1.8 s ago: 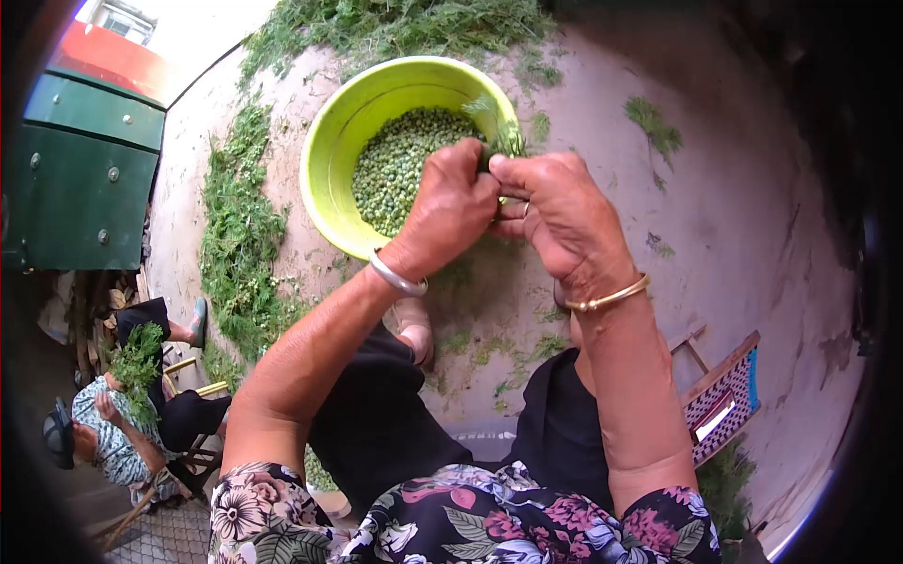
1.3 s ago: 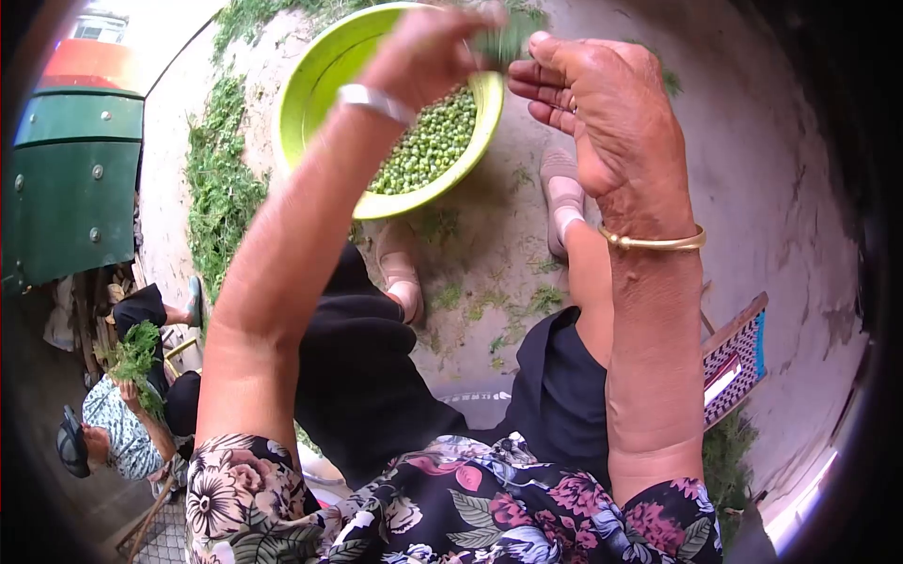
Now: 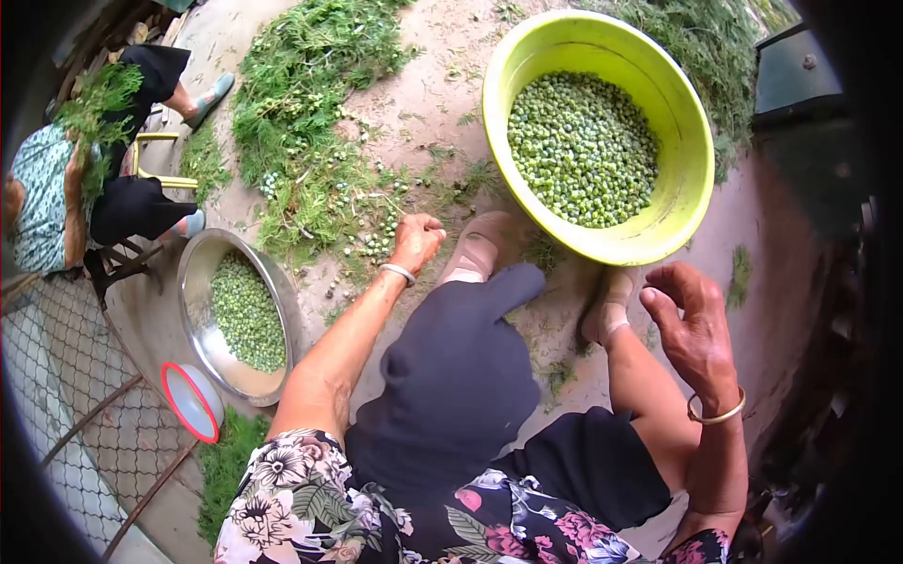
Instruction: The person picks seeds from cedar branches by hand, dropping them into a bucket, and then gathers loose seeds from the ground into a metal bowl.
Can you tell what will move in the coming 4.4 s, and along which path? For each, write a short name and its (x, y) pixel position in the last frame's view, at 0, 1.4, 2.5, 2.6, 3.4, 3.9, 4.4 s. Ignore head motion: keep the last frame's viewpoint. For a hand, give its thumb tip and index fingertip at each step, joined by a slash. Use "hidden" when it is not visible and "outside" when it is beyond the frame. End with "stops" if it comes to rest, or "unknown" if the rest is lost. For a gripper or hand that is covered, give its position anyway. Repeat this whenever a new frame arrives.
handful of green cedar seeds: hidden hidden (374, 181) (380, 159) (427, 177) (451, 187) (433, 180)
left hand: (440, 232)/(440, 230) (373, 158)/(372, 154) (375, 172)/(377, 171) (377, 151)/(384, 148) (438, 158)/(439, 155) (451, 192)/(450, 182) (441, 170)/(442, 169)
right hand: (647, 294)/(654, 281) (602, 318)/(616, 319) (617, 334)/(623, 332) (617, 330)/(623, 329) (611, 322)/(619, 319) stops

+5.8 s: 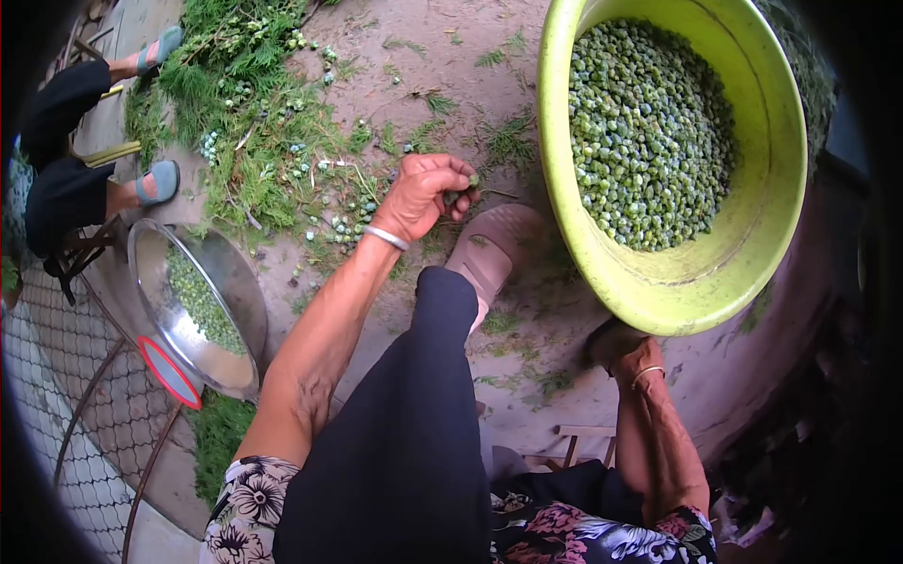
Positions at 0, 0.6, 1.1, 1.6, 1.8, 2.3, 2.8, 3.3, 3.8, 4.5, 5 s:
handful of green cedar seeds: (460, 190) (432, 192) (408, 194) (420, 183) (426, 177) (448, 156) hidden hidden hidden hidden hidden
left hand: (467, 182)/(472, 178) (400, 148)/(399, 145) (420, 184)/(425, 172) (428, 155)/(417, 154) (418, 146)/(407, 143) (407, 122)/(480, 114) (357, 113)/(353, 114) (359, 144)/(353, 137) (407, 176)/(412, 170) (449, 94)/(446, 93) (426, 129)/(426, 132)

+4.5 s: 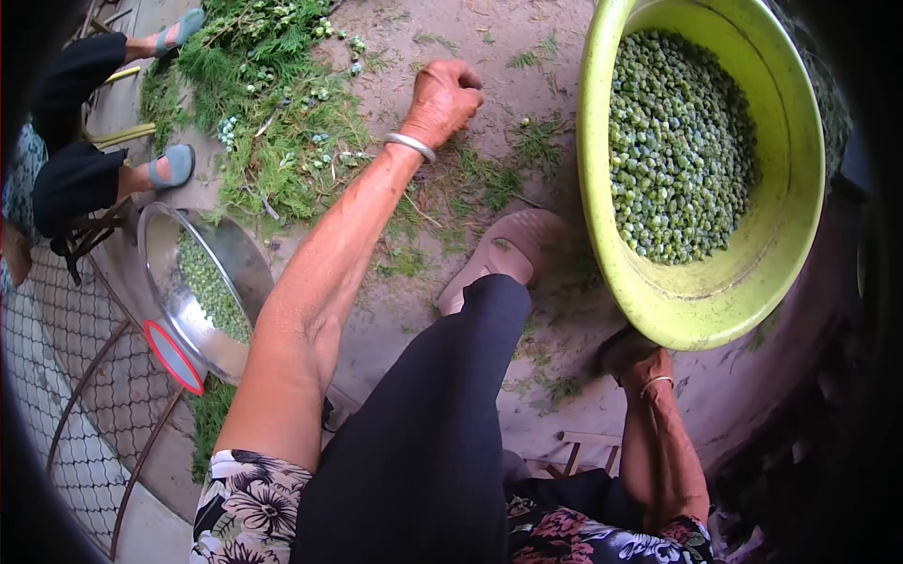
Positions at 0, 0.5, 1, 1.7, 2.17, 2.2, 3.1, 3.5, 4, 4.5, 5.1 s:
handful of green cedar seeds: hidden (455, 139) hidden hidden (350, 154) (342, 163) (350, 205) (360, 212) (372, 221) (381, 225) hidden
left hand: (481, 94)/(478, 92) (458, 128)/(458, 130) (374, 169)/(382, 147) (391, 202)/(384, 191) (357, 154)/(361, 141) (350, 158)/(354, 145) (353, 195)/(354, 188) (402, 187)/(392, 189) (378, 201)/(382, 193) (394, 203)/(394, 199) (390, 178)/(389, 178)

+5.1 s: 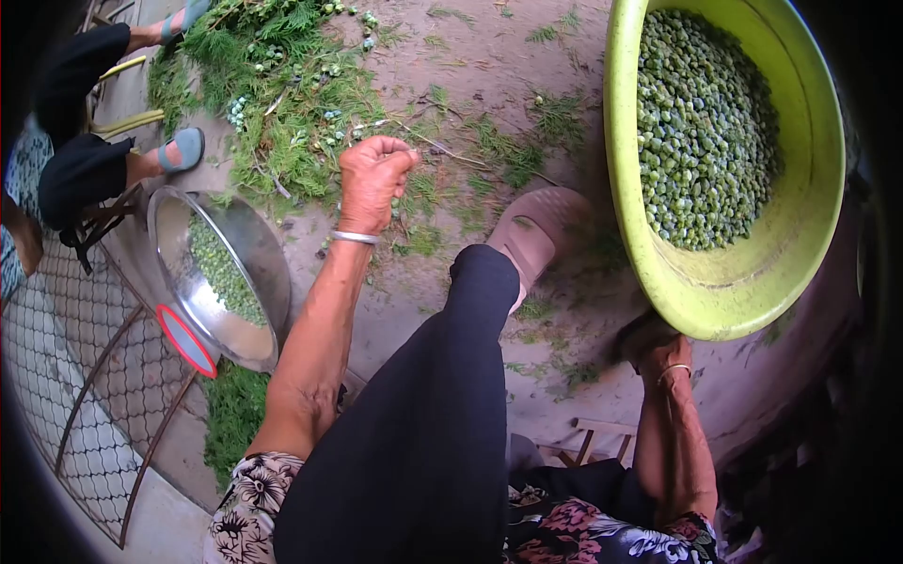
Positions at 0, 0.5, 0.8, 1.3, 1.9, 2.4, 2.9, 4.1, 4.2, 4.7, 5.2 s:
thin bare twig: (429, 141) (429, 141) (429, 141) (420, 137) (449, 119) stops
handful of green cedar seeds: hidden hidden hidden hidden hidden hidden (338, 86) hidden hidden (361, 159) (359, 158)
left hand: (406, 153)/(405, 154) (479, 150)/(465, 117) (372, 165)/(370, 153) (404, 107)/(398, 106) (421, 91)/(422, 90) (476, 40)/(468, 41) (341, 60)/(344, 59) (381, 116)/(381, 112) (380, 125)/(376, 121) (359, 146)/(362, 136) (388, 154)/(392, 144)

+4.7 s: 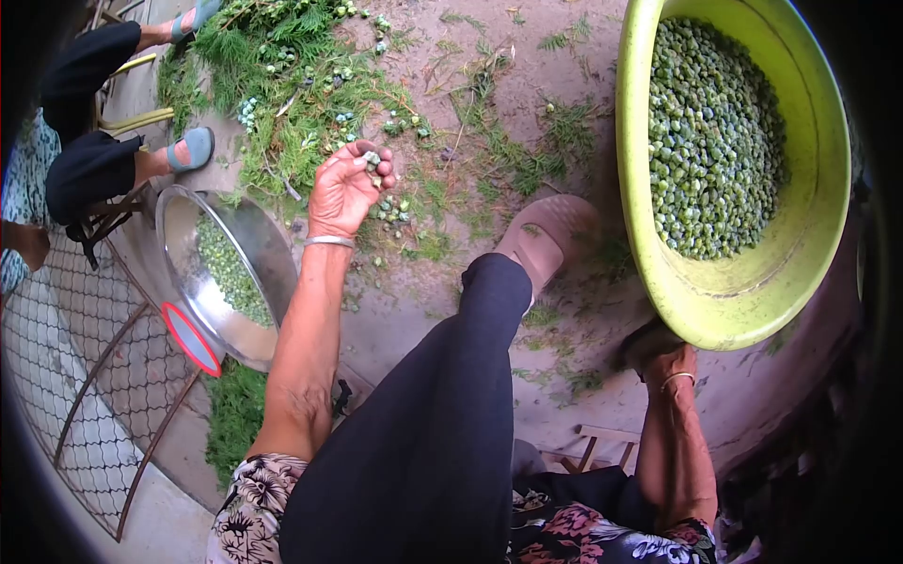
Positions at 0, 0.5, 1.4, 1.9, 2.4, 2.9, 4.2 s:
handful of green cedar seeds: (372, 164) (370, 163) (367, 161) (382, 150) (398, 139) (378, 175) hidden
left hand: (371, 150)/(374, 140) (400, 159)/(403, 149) (367, 154)/(366, 145) (410, 148)/(403, 145) (414, 138)/(411, 138) (375, 164)/(378, 157) (387, 123)/(390, 120)

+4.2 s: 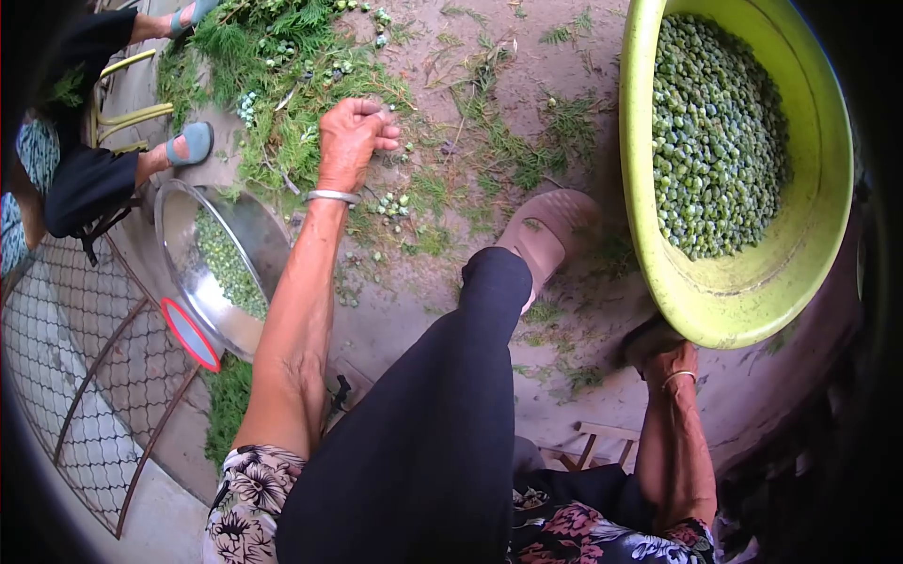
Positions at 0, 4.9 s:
left hand: (387, 116)/(390, 113) (403, 205)/(394, 190)

